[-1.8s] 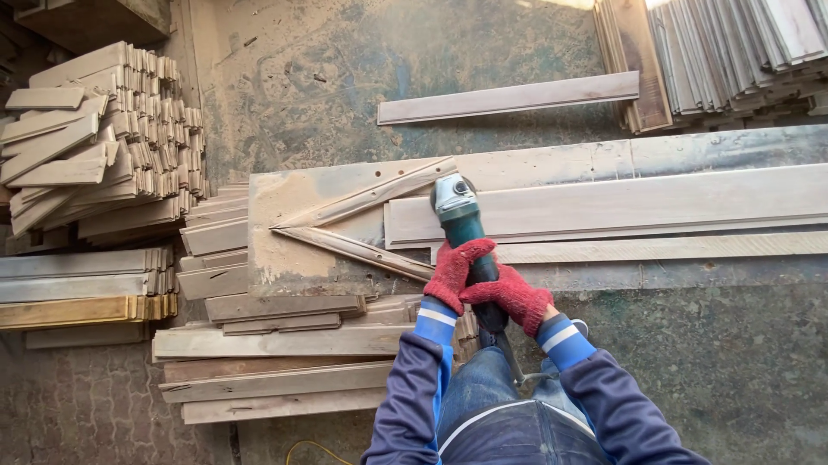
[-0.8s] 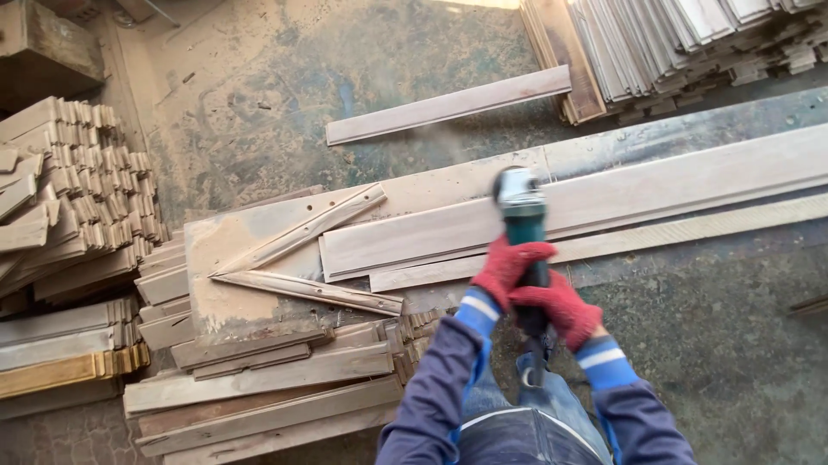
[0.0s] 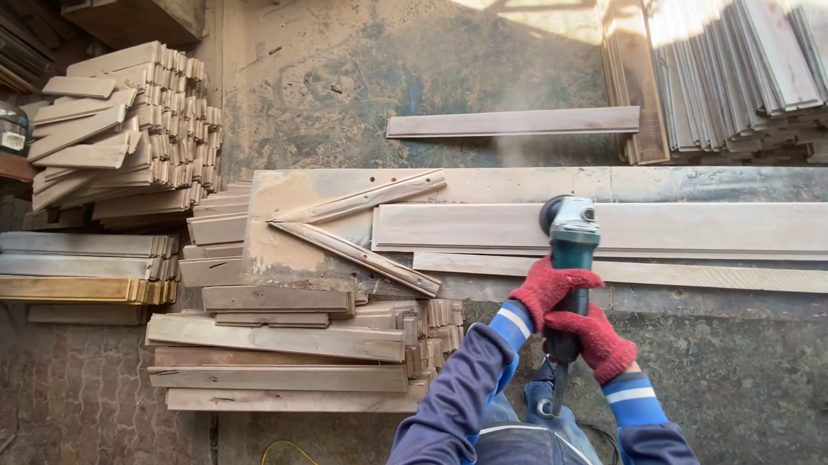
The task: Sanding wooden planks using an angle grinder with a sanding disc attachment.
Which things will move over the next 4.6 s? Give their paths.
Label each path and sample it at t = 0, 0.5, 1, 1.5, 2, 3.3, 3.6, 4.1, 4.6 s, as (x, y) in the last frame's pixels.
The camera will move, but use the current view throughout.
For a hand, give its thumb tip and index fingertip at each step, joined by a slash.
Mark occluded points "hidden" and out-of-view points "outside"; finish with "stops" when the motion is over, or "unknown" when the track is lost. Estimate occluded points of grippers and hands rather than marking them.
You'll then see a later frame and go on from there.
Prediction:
teal angle grinder with sanding disc: (571, 258) (435, 246) (389, 251) (572, 254) (709, 270) (448, 264) (605, 276) (490, 268) (459, 264)
left hand: (596, 280)/(578, 261) (458, 257)/(447, 245) (409, 256)/(400, 253) (588, 272)/(575, 259) (747, 299)/(710, 276) (473, 271)/(461, 263) (627, 300)/(614, 282) (511, 288)/(503, 275) (481, 279)/(474, 266)
right hand: (542, 320)/(551, 309) (416, 306)/(429, 286) (375, 313)/(389, 289) (559, 314)/(566, 297) (669, 328)/(672, 324) (435, 329)/(448, 307) (575, 340)/(575, 331) (490, 336)/(491, 323) (462, 325)/(464, 314)

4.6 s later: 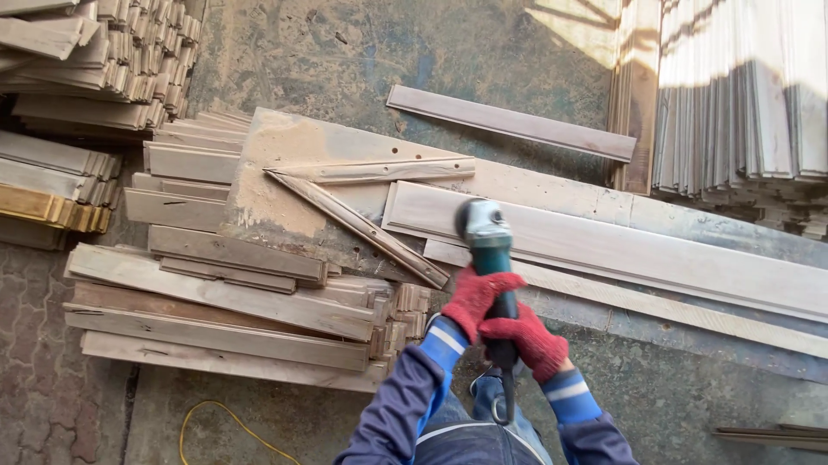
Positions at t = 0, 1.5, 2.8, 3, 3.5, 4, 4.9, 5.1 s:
teal angle grinder with sanding disc: (492, 264) (431, 244) (612, 278) (670, 302) (596, 267) (772, 356) outside outside
long pale grooved wooden plank: (627, 252) (627, 252) (627, 252) (627, 252) (627, 252) (627, 252) (678, 224) (674, 224)
left hand: (517, 285)/(504, 268) (460, 253)/(444, 247) (629, 304)/(614, 288) (682, 317)/(666, 303) (615, 279)/(586, 268) (797, 396)/(776, 364) (710, 263)/(699, 217) (712, 239)/(696, 226)
right hand: (487, 328)/(484, 315) (435, 312)/(443, 290) (588, 333)/(593, 319) (635, 346)/(639, 339) (599, 325)/(597, 309) (714, 381)/(717, 377) outside outside

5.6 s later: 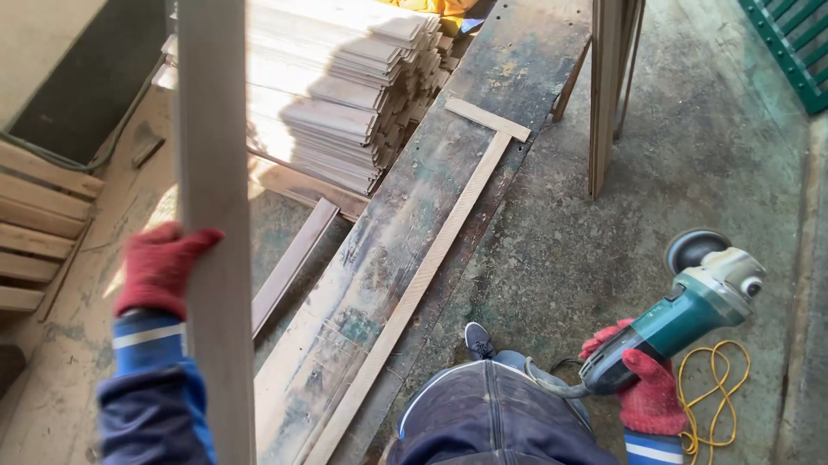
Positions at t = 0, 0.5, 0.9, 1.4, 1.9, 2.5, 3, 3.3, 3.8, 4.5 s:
teal angle grinder with sanding disc: (675, 318) (576, 289) (535, 271) (566, 261) (545, 262) (535, 283) (526, 302) (520, 315) (398, 364) outside
long pale grooved wooden plank: (215, 239) (246, 351) (265, 419) (304, 357) (327, 327) (332, 341) (338, 324) (309, 388) (310, 357) (310, 357)
right hand: (629, 361)/(624, 324) (554, 337)/(543, 303) (522, 324)/(507, 292) (550, 309)/(535, 280) (538, 308)/(519, 281) (516, 267)/(490, 260) unknown

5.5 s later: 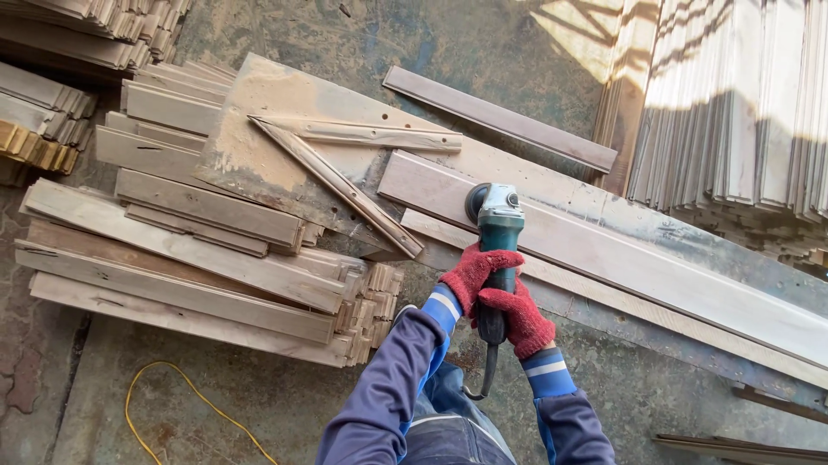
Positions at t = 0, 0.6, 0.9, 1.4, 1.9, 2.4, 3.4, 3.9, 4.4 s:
teal angle grinder with sanding disc: (498, 245) (441, 210) (424, 201) (423, 199) (426, 200) (425, 193) (498, 231) (447, 210) (447, 210)
left hand: (521, 260)/(510, 250) (463, 219)/(456, 212) (447, 207)/(441, 203) (449, 203)/(444, 200) (451, 205)/(447, 204) (451, 200)/(447, 197) (516, 243)/(507, 236) (473, 218)/(464, 215) (469, 219)/(461, 215)
right hand: (477, 299)/(484, 281) (418, 258)/(428, 240) (403, 248)/(413, 234) (408, 244)/(416, 231) (406, 246)/(417, 234) (403, 238)/(414, 226) (467, 274)/(476, 259) (426, 256)/(437, 241) (422, 255)/(435, 240)

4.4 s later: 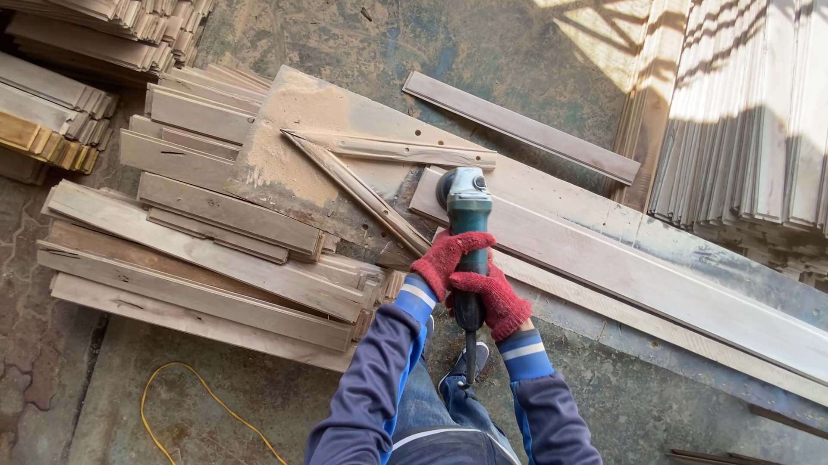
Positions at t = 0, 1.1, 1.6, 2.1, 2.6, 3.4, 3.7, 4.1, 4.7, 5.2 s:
teal angle grinder with sanding disc: (468, 231) (607, 292) (472, 235) (469, 228) (648, 318) (545, 261) (474, 234) (433, 236) (486, 259) (425, 242)
left hand: (489, 240)/(480, 234) (626, 310)/(609, 299) (493, 244)/(484, 239) (492, 237)/(485, 236) (662, 339)/(647, 325) (564, 272)/(547, 261) (495, 242)/(483, 235) (455, 242)/(444, 238) (511, 270)/(497, 260) (452, 251)/(442, 245)
right hand: (447, 281)/(457, 263) (580, 331)/(585, 319) (448, 285)/(457, 268) (446, 277)/(456, 262) (613, 353)/(615, 341) (523, 307)/(529, 293) (454, 283)/(461, 270) (420, 287)/(428, 274) (464, 310)/(470, 293) (408, 295)/(418, 276)

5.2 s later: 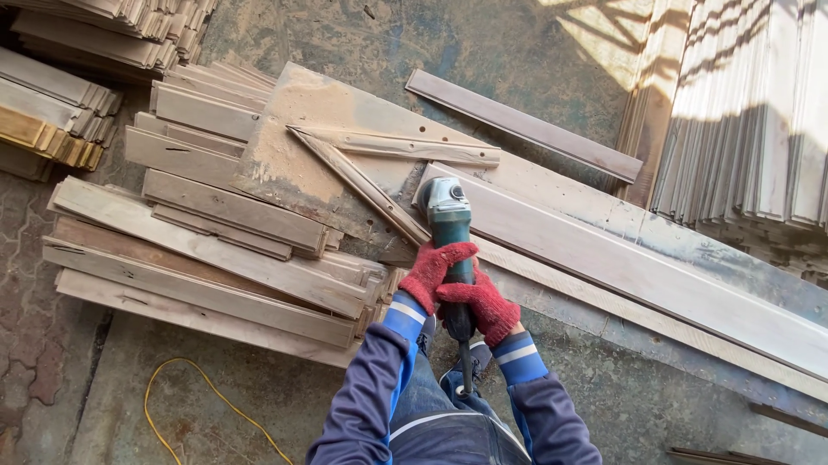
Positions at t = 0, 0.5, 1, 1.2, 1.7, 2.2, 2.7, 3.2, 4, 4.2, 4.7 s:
teal angle grinder with sanding disc: (452, 239) (449, 238) (474, 244) (449, 236) (452, 240) (483, 252) (477, 238) (473, 231) (609, 295) (651, 322) (671, 331)
left hand: (479, 249)/(466, 242) (474, 247)/(462, 242) (498, 253)/(485, 248) (471, 243)/(459, 239) (483, 245)/(467, 244) (507, 261)/(493, 255) (497, 247)/(485, 239) (494, 240)/(482, 234) (629, 313)/(610, 300) (669, 342)/(652, 328) (686, 348)/(663, 331)
right hand: (436, 291)/(444, 273) (432, 287)/(440, 272) (454, 299)/(461, 282) (432, 283)/(440, 268) (437, 291)/(444, 278) (459, 307)/(466, 290) (456, 284)/(463, 273) (453, 275)/(461, 264) (588, 335)/(587, 325) (627, 357)/(627, 351) (647, 368)/(647, 359)

